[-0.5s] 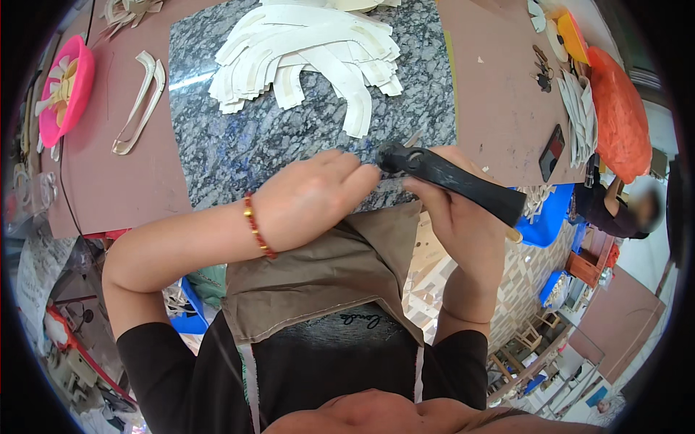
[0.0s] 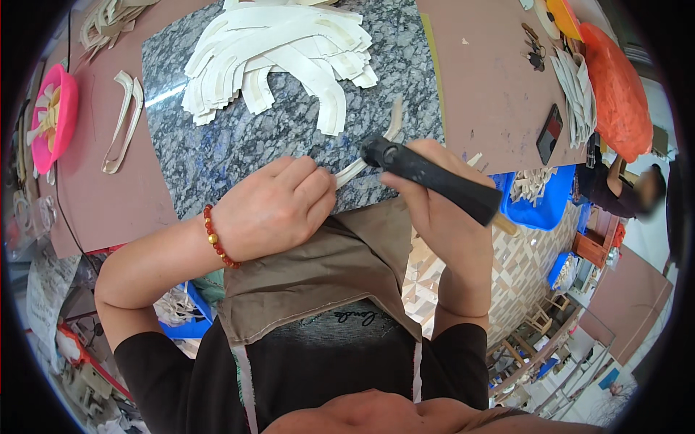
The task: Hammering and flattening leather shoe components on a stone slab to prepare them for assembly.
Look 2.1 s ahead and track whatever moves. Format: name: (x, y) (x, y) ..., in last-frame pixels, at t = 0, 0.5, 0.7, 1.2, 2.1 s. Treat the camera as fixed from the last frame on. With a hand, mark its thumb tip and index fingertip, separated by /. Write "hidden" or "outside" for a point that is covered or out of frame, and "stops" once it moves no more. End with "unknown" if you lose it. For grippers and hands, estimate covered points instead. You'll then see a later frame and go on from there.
black hammer with wooden handle: (434, 180) (392, 211) (383, 211) (367, 193) (477, 140)
curved cream leather strip: (354, 168) (354, 173) (355, 170) (304, 181) (277, 113)
left hand: (310, 207)/(333, 183) (287, 200)/(302, 187) (286, 199)/(301, 186) (286, 189)/(282, 173) (238, 149)/(250, 121)
right hand: (383, 177)/(400, 167) (363, 219)/(370, 201) (351, 214)/(363, 199) (338, 199)/(343, 185) (453, 136)/(454, 135)

